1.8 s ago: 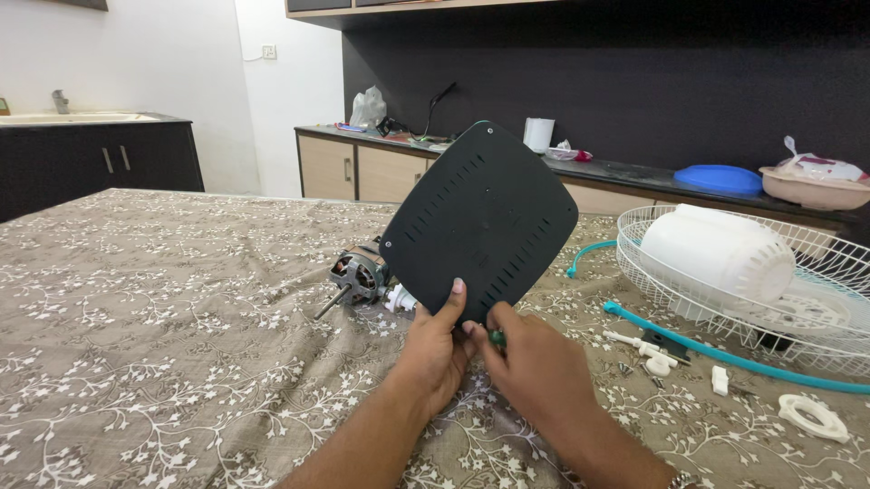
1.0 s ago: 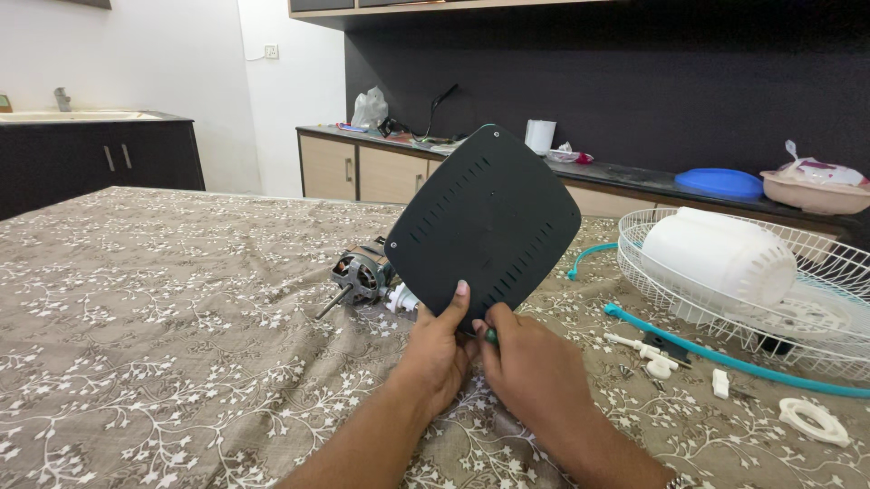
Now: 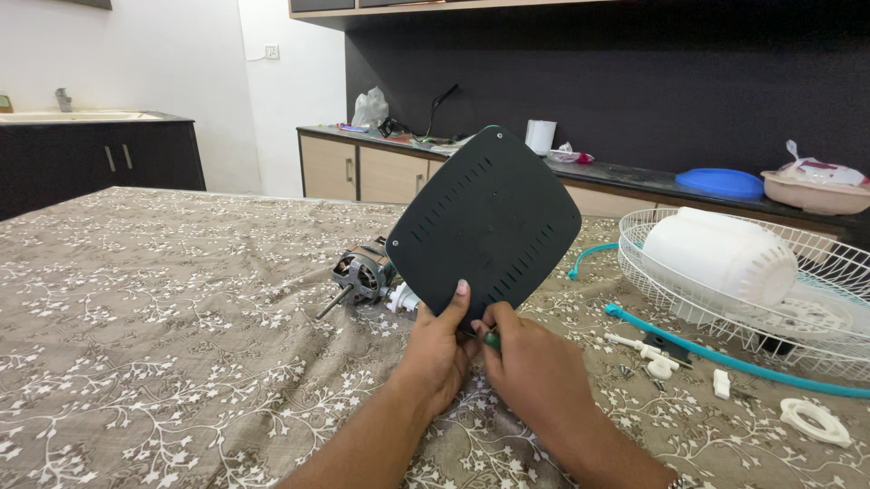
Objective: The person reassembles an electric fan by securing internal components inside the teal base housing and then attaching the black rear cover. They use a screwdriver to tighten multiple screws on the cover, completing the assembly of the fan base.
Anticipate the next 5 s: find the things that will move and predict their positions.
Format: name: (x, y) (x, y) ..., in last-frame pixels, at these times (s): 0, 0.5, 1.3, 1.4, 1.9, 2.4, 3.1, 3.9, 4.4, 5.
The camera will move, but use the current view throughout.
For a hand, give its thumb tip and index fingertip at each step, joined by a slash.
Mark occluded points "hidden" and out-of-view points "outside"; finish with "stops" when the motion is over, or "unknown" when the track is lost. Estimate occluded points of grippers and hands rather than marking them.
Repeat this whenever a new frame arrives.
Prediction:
fan base with black cover: (485, 227) (474, 222) (462, 217) (462, 216) (465, 219) (469, 220) stops
green-handled screwdriver: (492, 338) (527, 331) (530, 314) (526, 315) (529, 312) (504, 317) (499, 314) (490, 325) stops
left hand: (459, 284)/(459, 279) (450, 278)/(453, 278) (439, 274)/(454, 274) stops
right hand: (480, 334)/(494, 326) (550, 288)/(528, 327) (513, 322)/(517, 307) (509, 322)/(516, 309) (509, 318)/(520, 309) (490, 330)/(504, 283) (506, 333)/(502, 286) (497, 344)/(489, 302) (501, 339)/(491, 302) (495, 339)/(485, 309)

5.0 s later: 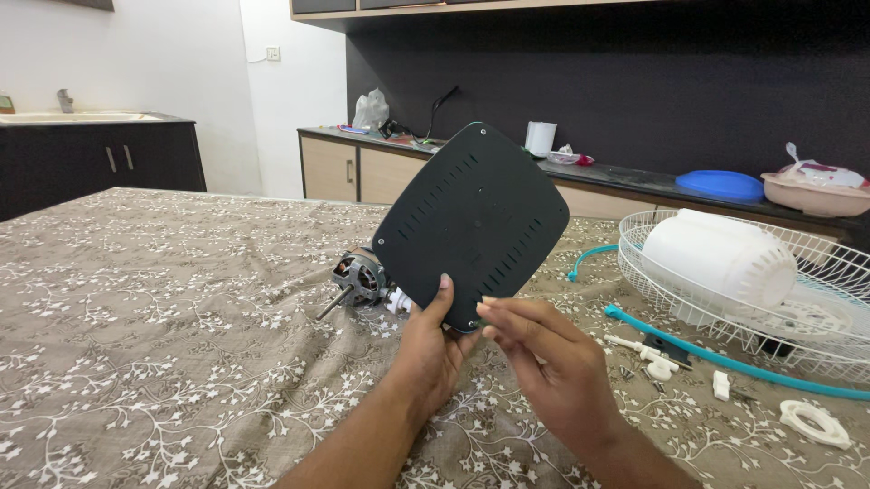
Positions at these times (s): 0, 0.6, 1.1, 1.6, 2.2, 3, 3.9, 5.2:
fan base with black cover: (470, 225) (465, 223) (469, 226) (470, 226) (475, 227) (471, 230) (481, 238) (483, 287)
green-handled screwdriver: (485, 323) (483, 324) (482, 324) (483, 325) (485, 321) (486, 332) (532, 308) (620, 338)
small silver screw: (472, 323) (465, 320) (467, 324) (467, 325) (470, 326) (463, 327) (454, 330) (409, 351)
left hand: (440, 277)/(453, 274) (433, 278)/(447, 275) (438, 280)/(448, 281) (439, 280)/(448, 277) (443, 280)/(453, 280) (439, 279)/(447, 280) (436, 279)/(440, 278) (394, 273)/(394, 277)
right hand: (494, 340)/(484, 309) (504, 340)/(485, 312) (486, 346)/(478, 300) (496, 345)/(483, 301) (493, 339)/(483, 297) (490, 346)/(493, 326) (531, 308)/(537, 290) (606, 349)/(616, 339)

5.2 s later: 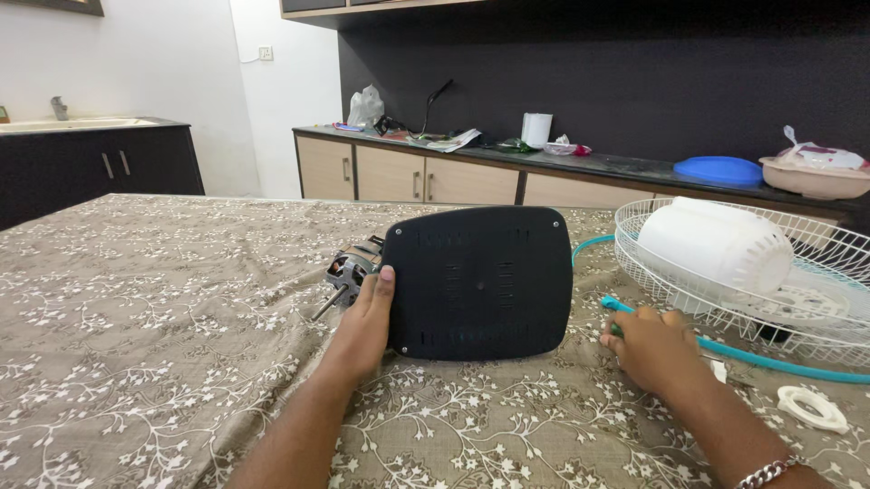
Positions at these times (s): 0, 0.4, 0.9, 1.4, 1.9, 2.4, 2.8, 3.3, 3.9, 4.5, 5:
fan base with black cover: (476, 283) (473, 283) (478, 283) (462, 253) (453, 230) (440, 248) stops
green-handled screwdriver: (616, 329) (602, 330) (604, 316) (597, 293) (564, 316) (565, 322) (581, 303) (575, 310) (576, 314) (578, 309) (596, 264)
small silver screw: (404, 349) (401, 349) (390, 326) (378, 302) (366, 278) (367, 322) stops
left hand: (385, 272)/(387, 275) (428, 306)/(392, 282) (436, 315)/(405, 288) (409, 278)/(399, 271) (417, 276)/(405, 274) (501, 299)/(478, 290) (495, 301)/(466, 292) (498, 302)/(485, 297) (499, 307)/(484, 301) (500, 305)/(486, 300) (498, 303)/(479, 296)
right hand: (603, 339)/(612, 329) (593, 343)/(604, 330) (605, 328)/(607, 324) (582, 291)/(572, 296) (555, 288)/(542, 288) (549, 298)/(536, 300) (563, 289)/(551, 288) (544, 303)/(536, 302) (545, 308)/(538, 311) (541, 303)/(546, 319) (607, 261)/(592, 268)

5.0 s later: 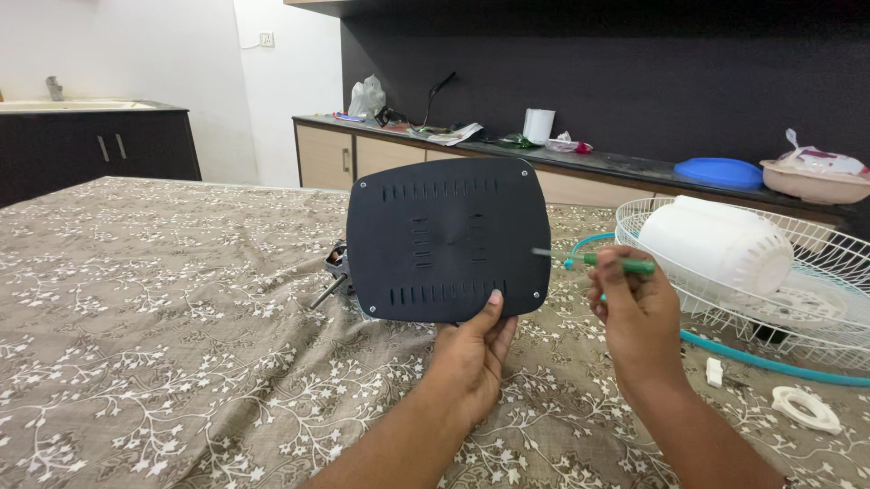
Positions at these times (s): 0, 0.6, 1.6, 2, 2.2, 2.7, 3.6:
green-handled screwdriver: (600, 261) (593, 281) (566, 281) (567, 284) (564, 284) (571, 285) (575, 284)
right hand: (610, 258)/(595, 265) (577, 288)/(582, 275) (574, 288)/(576, 244) (584, 288)/(573, 253) (567, 287)/(565, 253) (556, 299)/(570, 275) (567, 296)/(573, 254)

